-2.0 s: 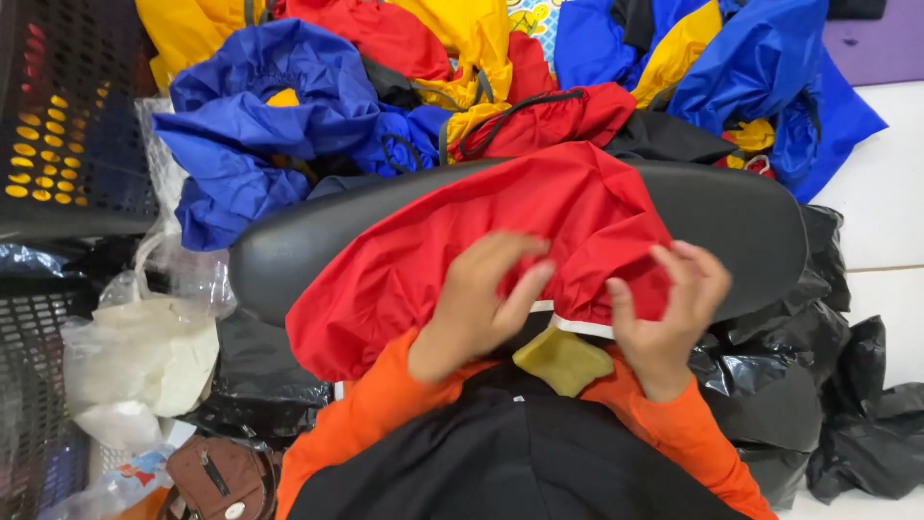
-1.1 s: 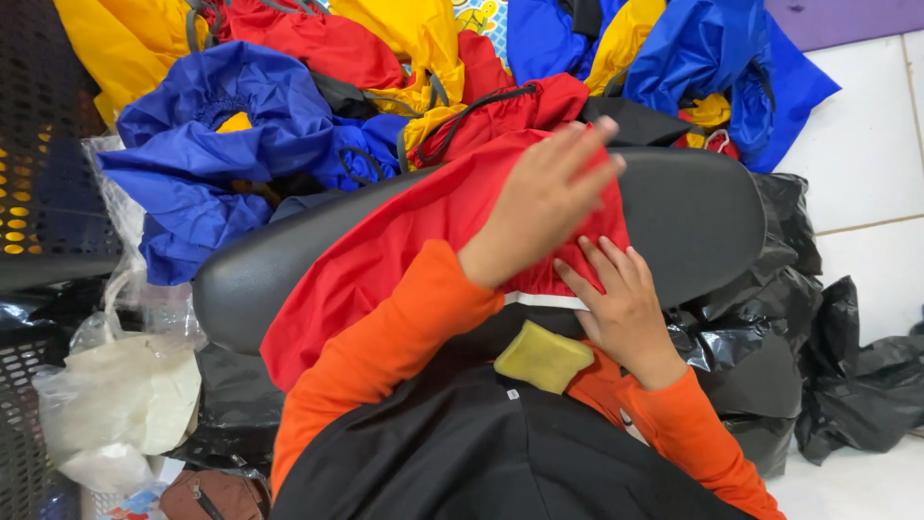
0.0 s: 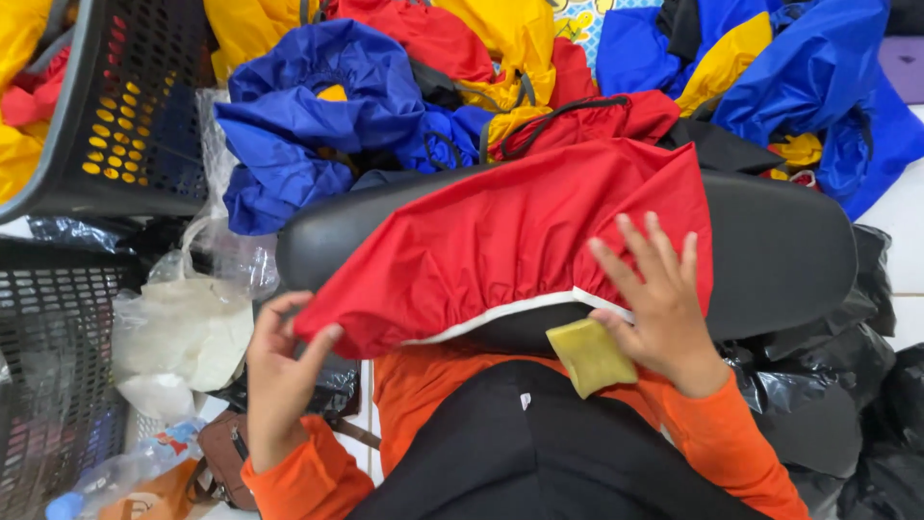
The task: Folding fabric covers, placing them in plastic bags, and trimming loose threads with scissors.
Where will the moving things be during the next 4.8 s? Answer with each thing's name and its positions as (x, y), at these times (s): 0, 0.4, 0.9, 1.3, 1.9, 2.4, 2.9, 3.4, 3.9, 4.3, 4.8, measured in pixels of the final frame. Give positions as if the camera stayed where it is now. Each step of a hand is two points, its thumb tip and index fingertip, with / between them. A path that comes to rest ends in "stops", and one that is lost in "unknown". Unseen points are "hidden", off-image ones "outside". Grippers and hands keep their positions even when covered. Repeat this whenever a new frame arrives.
red fabric cover with white trim: (520, 243) (538, 227) (553, 228) (560, 230) (555, 227) (543, 250) (543, 252) (557, 254) (538, 260) (535, 252) (538, 247)
left hand: (337, 329)/(312, 298) (358, 352)/(357, 281) (572, 283)/(574, 246) (564, 290)/(584, 272) (600, 310)/(609, 282) (505, 319)/(449, 252) (503, 308)/(447, 267) (527, 331)/(531, 281) (468, 285)/(428, 237) (459, 263)/(427, 226) (533, 313)/(471, 227)
right hand: (589, 314)/(592, 242) (459, 360)/(439, 311) (579, 313)/(573, 283) (693, 283)/(726, 245) (610, 341)/(656, 288) (577, 321)/(554, 296) (617, 326)/(616, 286) (653, 282)/(628, 269) (633, 225)/(629, 252) (598, 231)/(597, 230) (644, 216)/(658, 199)

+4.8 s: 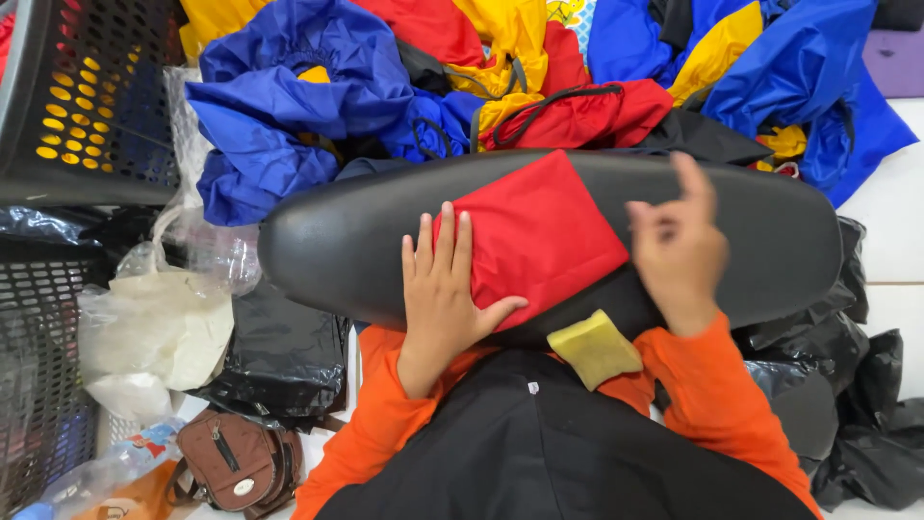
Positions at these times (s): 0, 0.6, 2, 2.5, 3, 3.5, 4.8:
red fabric cover with white trim: (534, 238) (530, 238) (532, 245) (539, 245) (534, 306) (529, 303) (520, 246)
yellow sponge pad: (595, 348) (538, 335) (704, 258) stops
left hand: (529, 306)/(466, 217) (510, 312)/(464, 231) (479, 249)/(466, 230) (509, 266)/(469, 189) (511, 281)/(526, 246) (484, 346)/(504, 304) (536, 295)/(529, 226)
right hand: (642, 206)/(655, 189) (545, 320)/(540, 280) (684, 266)/(688, 234) (562, 281)/(657, 218) (569, 325)/(569, 303) (589, 377)/(550, 319) (483, 250)/(490, 210)

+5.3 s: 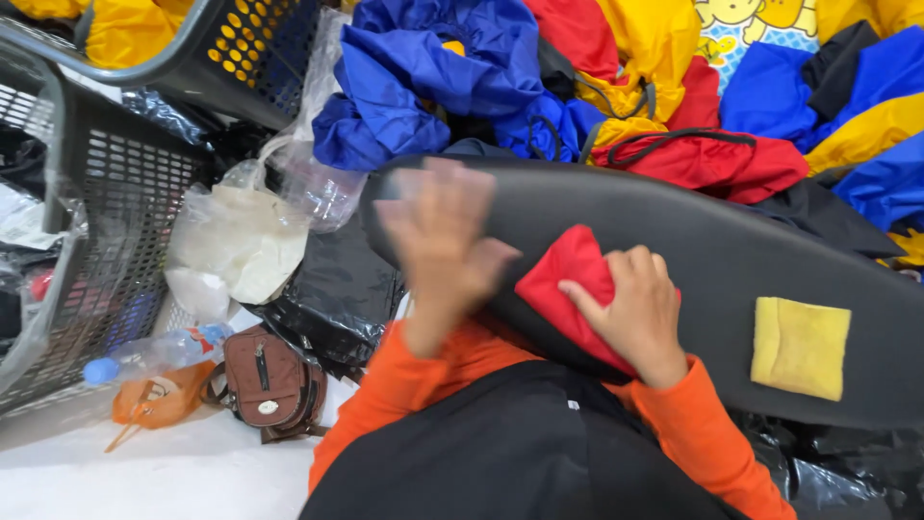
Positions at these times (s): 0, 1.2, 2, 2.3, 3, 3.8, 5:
red fabric cover with white trim: (580, 286) (582, 295) (713, 345) (832, 408) (729, 410) (695, 342) (737, 311)
clear plastic bag: hidden hidden (573, 192) (617, 214) (608, 237) (638, 228) (662, 228)
left hand: (516, 247)/(488, 179) (322, 214)/(268, 204) (561, 273)/(534, 262) (582, 265)/(514, 205) (603, 321)/(599, 314) (647, 338)/(646, 340) (652, 349)/(690, 323)
right hand: (568, 294)/(607, 269) (570, 294)/(607, 280) (722, 328)/(738, 299) (898, 417)/outside (772, 381)/(796, 326) (739, 345)/(772, 360) (694, 319)/(803, 348)

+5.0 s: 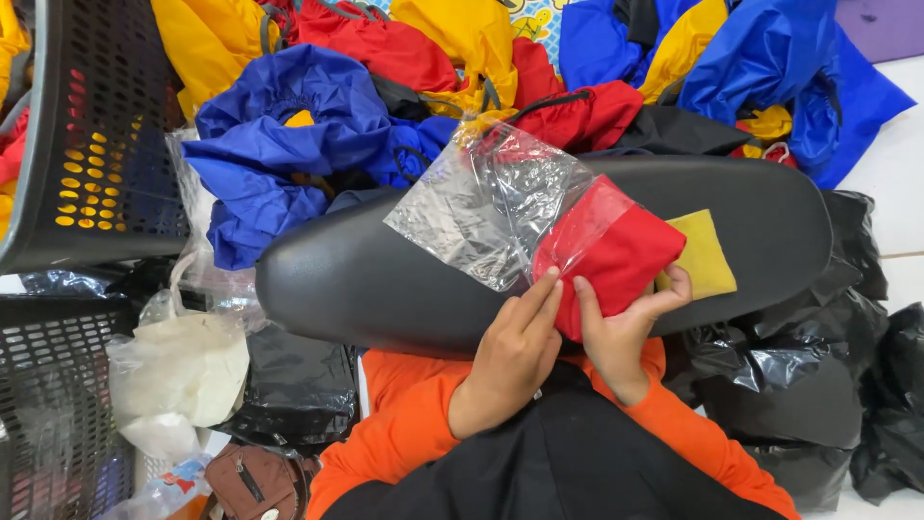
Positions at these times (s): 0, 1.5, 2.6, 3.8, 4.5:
red fabric cover with white trim: (606, 253) (555, 280) (538, 269) (499, 257) (476, 226)
clear plastic bag: (505, 209) (460, 233) (481, 232) (476, 237) (485, 258)
left hand: (546, 318)/(561, 282) (590, 322)/(611, 261) (519, 340)/(524, 329) (597, 332)/(618, 302) (508, 383)/(502, 375)
right hand: (577, 274)/(668, 263) (579, 318)/(565, 279) (555, 292)/(535, 289) (572, 307)/(558, 285) (519, 336)/(504, 271)

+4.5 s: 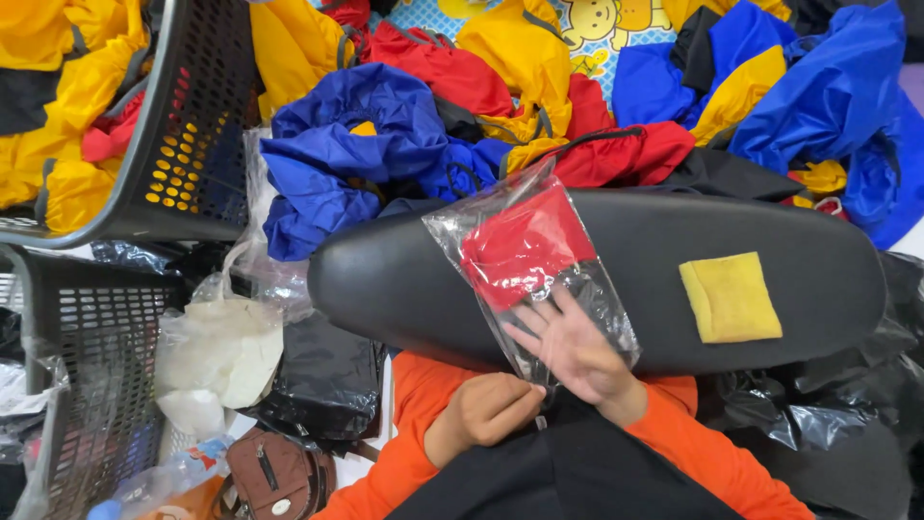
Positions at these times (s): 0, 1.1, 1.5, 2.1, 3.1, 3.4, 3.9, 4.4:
red fabric cover with white trim: (527, 243) (530, 228) (525, 229) (527, 262) (522, 300) (533, 319) (511, 318) (522, 302)
clear plastic bag: (531, 274) (551, 285) (558, 288) (543, 328) (526, 327) (532, 316) (518, 315) (521, 299)
left hand: (541, 398)/(537, 390) (557, 281)/(555, 214) (526, 388)/(542, 331) (491, 376)/(484, 375) (464, 369)/(479, 348) (469, 333)/(487, 352) (458, 333)/(437, 305) (539, 355)/(532, 282)
right hand: (557, 353)/(549, 289) (629, 367)/(656, 296) (731, 336)/(732, 309) (691, 345)/(673, 307) (630, 346)/(598, 343) (606, 308)/(593, 337) (502, 340)/(488, 294) (506, 337)/(503, 290)

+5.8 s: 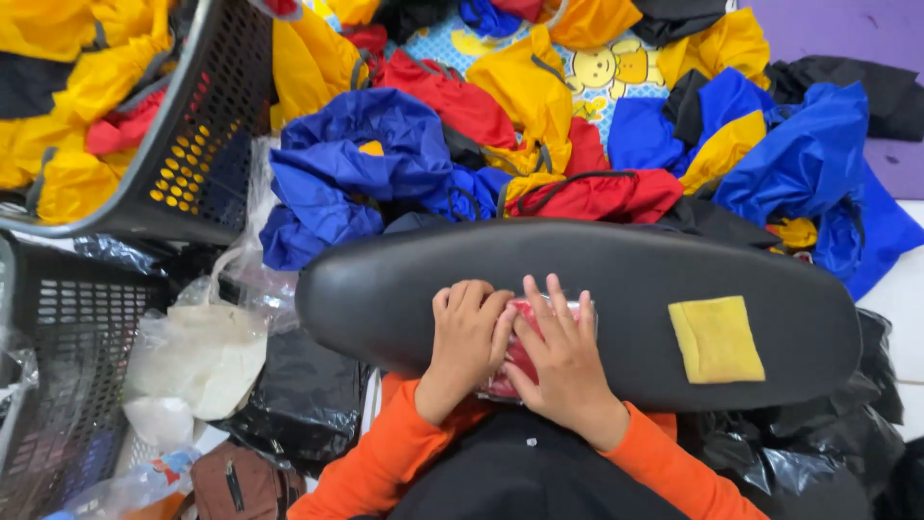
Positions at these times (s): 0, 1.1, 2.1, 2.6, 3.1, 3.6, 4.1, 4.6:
red fabric cover with white trim: (523, 339) (524, 333) (529, 312) (525, 305) (516, 315) (516, 314) (525, 312) (527, 313)
clear plastic bag: (525, 337) (524, 331) (529, 305) (528, 298) (523, 309) (523, 310) (529, 308) (532, 307)
black plastic bag: (310, 393) (310, 393) (310, 393) (310, 393) (310, 393) (310, 393) (328, 367) (258, 309)
left hand: (510, 310)/(510, 300) (527, 322)/(519, 278) (530, 331)/(533, 282) (533, 327)/(533, 277) (462, 331)/(450, 305) (362, 352)/(330, 325) (324, 344)/(304, 347) (219, 298)/(211, 302)
right hand: (507, 362)/(511, 314) (526, 306)/(530, 278) (506, 347)/(536, 271) (509, 341)/(535, 269) (511, 339)/(533, 276) (506, 335)/(533, 275) (487, 362)/(495, 294) (491, 347)/(498, 295)

